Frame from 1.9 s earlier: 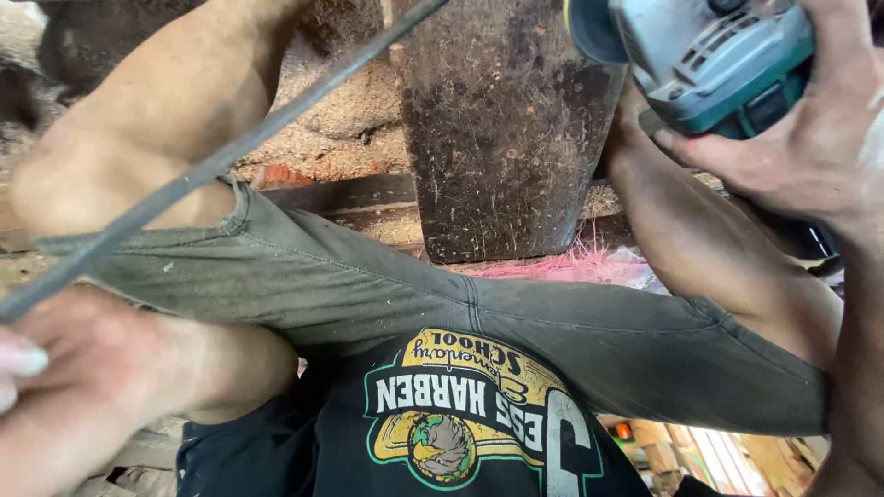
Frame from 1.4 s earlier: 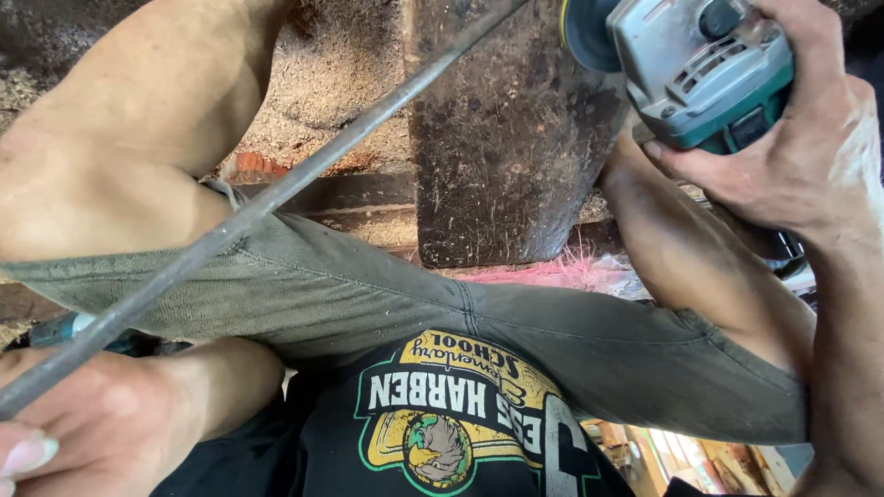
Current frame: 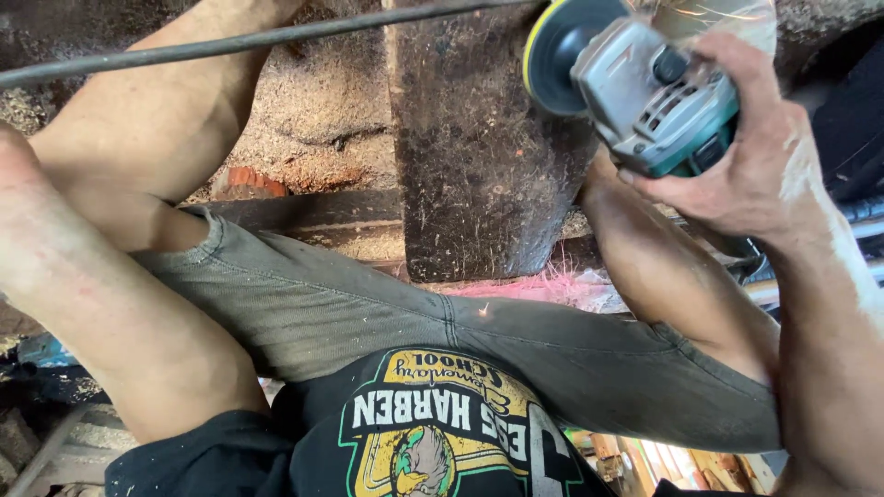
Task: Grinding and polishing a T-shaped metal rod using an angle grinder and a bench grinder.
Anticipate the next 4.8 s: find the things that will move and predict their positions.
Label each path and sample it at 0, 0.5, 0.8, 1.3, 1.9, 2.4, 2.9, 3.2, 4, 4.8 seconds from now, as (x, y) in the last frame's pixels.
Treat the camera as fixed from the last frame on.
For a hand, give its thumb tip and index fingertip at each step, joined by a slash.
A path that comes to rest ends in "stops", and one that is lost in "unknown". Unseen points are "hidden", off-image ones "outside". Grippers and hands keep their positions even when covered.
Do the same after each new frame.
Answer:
T-shaped metal rod: (261, 27) outside outside (403, 27) (502, 236) (409, 352) (403, 301) (416, 304) (400, 292) (439, 203)
green angle grinder with yellow disc: (663, 108) (787, 103) outside outside outside (741, 447) (716, 363) (714, 372) stops
right hand: (632, 170)/(707, 42) (724, 171)/(868, 65) outside outside outside (694, 488)/(770, 411) (677, 408)/(763, 331) (674, 417)/(765, 331) (672, 416)/(752, 332) (670, 433)/(749, 333)

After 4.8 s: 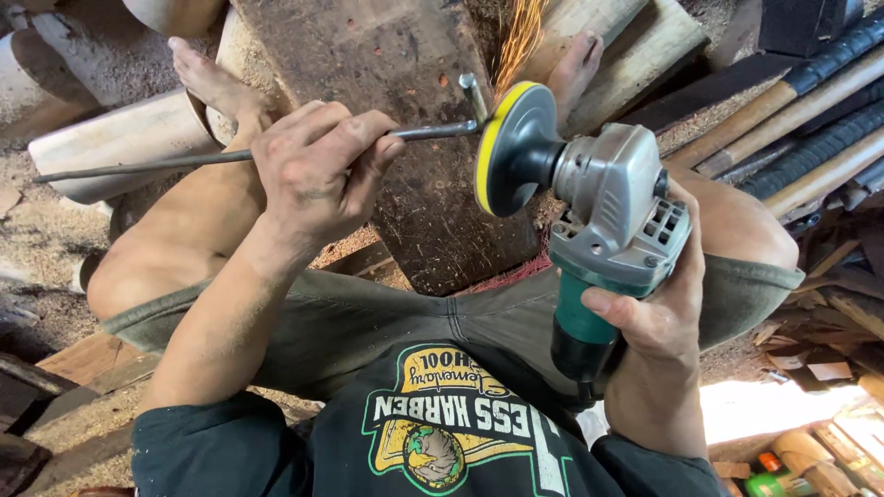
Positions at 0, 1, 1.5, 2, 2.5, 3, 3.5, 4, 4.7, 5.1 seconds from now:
T-shaped metal rod: (262, 153) (173, 117) (160, 157) (163, 173) (157, 194) (44, 73) (159, 195) (288, 191) (326, 165) (363, 192)
green angle grinder with yellow disc: (612, 228) (622, 241) (598, 239) (588, 233) (600, 224) (605, 249) outside outside (562, 129) (518, 123)
left hand: (402, 133)/(386, 129) (343, 140)/(354, 135) (344, 161)/(345, 135) (338, 147)/(338, 128) (332, 129)/(303, 97) outside (216, 115)/(218, 111) (377, 136)/(377, 121) (334, 170)/(328, 168) (371, 191)/(360, 171)
right hand: (590, 299)/(641, 180) (602, 307)/(652, 189) (573, 294)/(633, 178) (565, 287)/(613, 192) (577, 286)/(623, 191) (563, 326)/(676, 207) outside (562, 207)/(565, 188) (563, 196)/(605, 75) (524, 185)/(525, 65)

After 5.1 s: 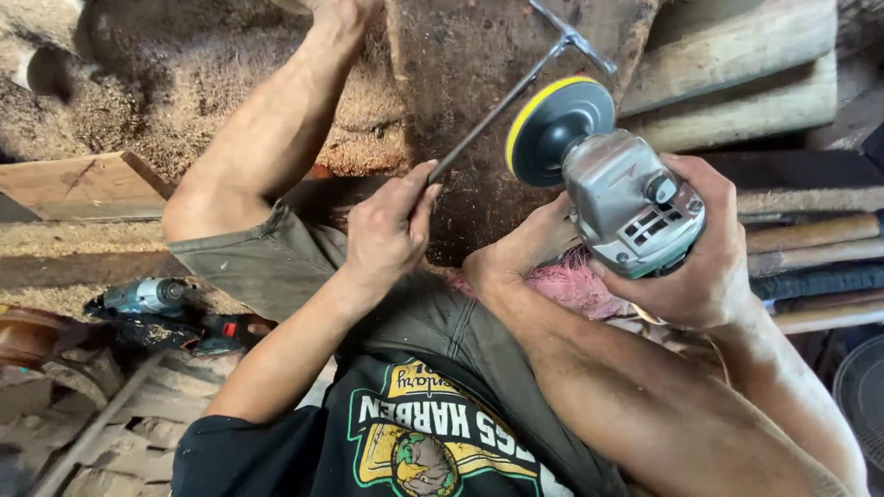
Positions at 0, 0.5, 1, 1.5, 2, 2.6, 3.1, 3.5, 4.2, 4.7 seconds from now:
T-shaped metal rod: (425, 185) (420, 179) (411, 180) (394, 174) (396, 178) (404, 184) (422, 189) (425, 189) (395, 182) (402, 188)
green angle grinder with yellow disc: (628, 204) (586, 188) (573, 192) (567, 166) (566, 179) (572, 186) (581, 191) (570, 196) (574, 219) (568, 198)
left hand: (434, 187)/(431, 161) (428, 186)/(428, 164) (419, 184)/(419, 165) (401, 180)/(402, 162) (404, 185)/(401, 167) (410, 189)/(406, 170) (428, 194)/(425, 178) (431, 195)/(428, 180) (395, 189)/(392, 176) (405, 192)/(402, 177)
right hand: (596, 259)/(677, 160) (557, 248)/(635, 141) (551, 245)/(626, 147) (544, 229)/(620, 119) (548, 237)/(616, 126) (556, 250)/(624, 133) (562, 252)/(627, 147) (559, 255)/(620, 147) (542, 267)/(603, 164) (545, 259)/(613, 153)

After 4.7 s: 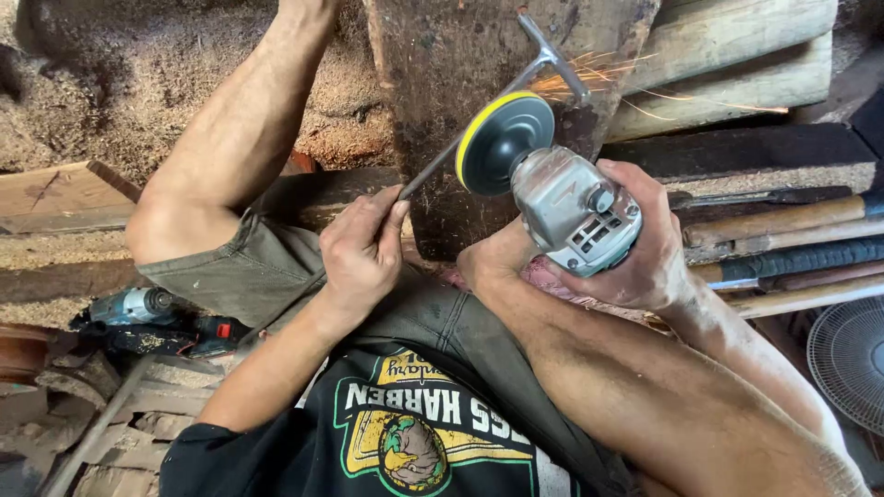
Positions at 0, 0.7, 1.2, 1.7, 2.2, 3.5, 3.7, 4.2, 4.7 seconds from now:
T-shaped metal rod: (398, 199) (407, 202) (405, 204) (402, 203) (394, 201) (384, 183) (386, 187) (383, 182) (368, 194)
green angle grinder with yellow disc: (570, 207) (572, 203) (569, 203) (572, 204) (573, 197) (583, 192) (579, 180) (573, 169) (660, 169)
left hand: (401, 203)/(397, 187) (413, 204)/(409, 190) (412, 206)/(407, 191) (407, 206)/(404, 194) (395, 204)/(394, 191) (386, 187)/(385, 175) (388, 190)/(385, 178) (383, 185)/(383, 173) (371, 195)/(371, 178)
right hand: (548, 265)/(618, 165) (555, 260)/(621, 159) (550, 260)/(623, 160) (555, 260)/(619, 160) (552, 254)/(623, 156) (561, 249)/(631, 152) (557, 240)/(630, 138) (551, 230)/(618, 131) (616, 227)/(716, 141)

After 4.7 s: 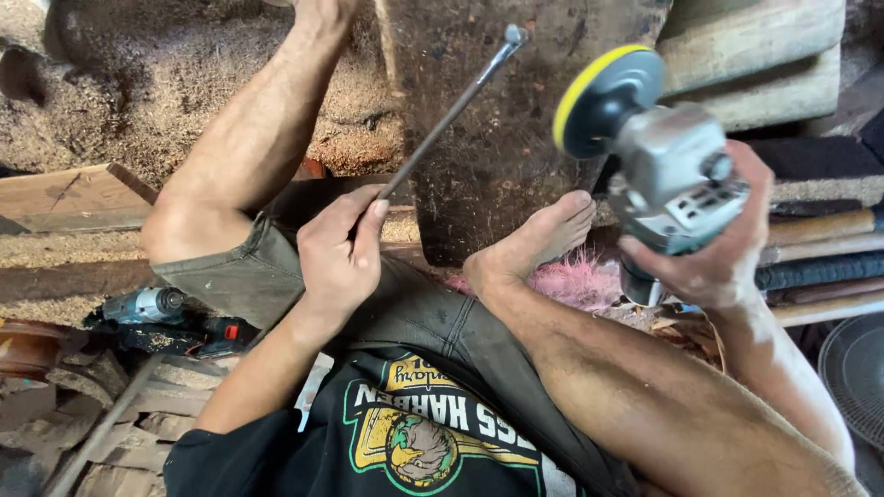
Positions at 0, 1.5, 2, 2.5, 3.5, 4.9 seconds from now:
T-shaped metal rod: (378, 199) (716, 435) hidden hidden outside outside
green angle grinder with yellow disc: (666, 179) outside outside outside outside outside
left hand: (381, 200)/(381, 184) outside unknown
right hand: (622, 236)/(721, 152) outside/(844, 223) outside outside outside outside

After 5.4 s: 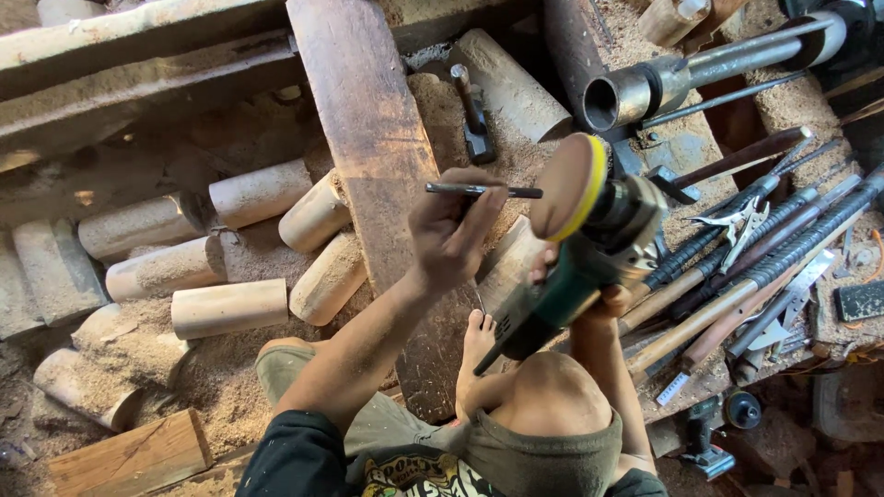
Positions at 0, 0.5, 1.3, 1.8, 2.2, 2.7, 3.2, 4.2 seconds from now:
T-shaped metal rod: (463, 210) (465, 218) (468, 228) (457, 234) (315, 239) (314, 261) (302, 274) (308, 297)
green angle grinder with yellow disc: (591, 251) (618, 256) (613, 256) (622, 265) (635, 282) (574, 285) (568, 283) (533, 277)
left hand: (495, 193)/(497, 185) (477, 215)/(479, 204) (487, 222)/(485, 205) (466, 227)/(473, 217) (406, 278)/(429, 258) (415, 295)/(442, 280) (413, 292)/(422, 282) (395, 303)/(386, 291)
right hand: (618, 294)/(559, 235) (606, 312)/(604, 230) (586, 304)/(652, 235) (598, 311)/(636, 251) (621, 335)/(618, 261) (586, 467)/(584, 350) (555, 342)/(583, 254) (519, 328)/(549, 251)

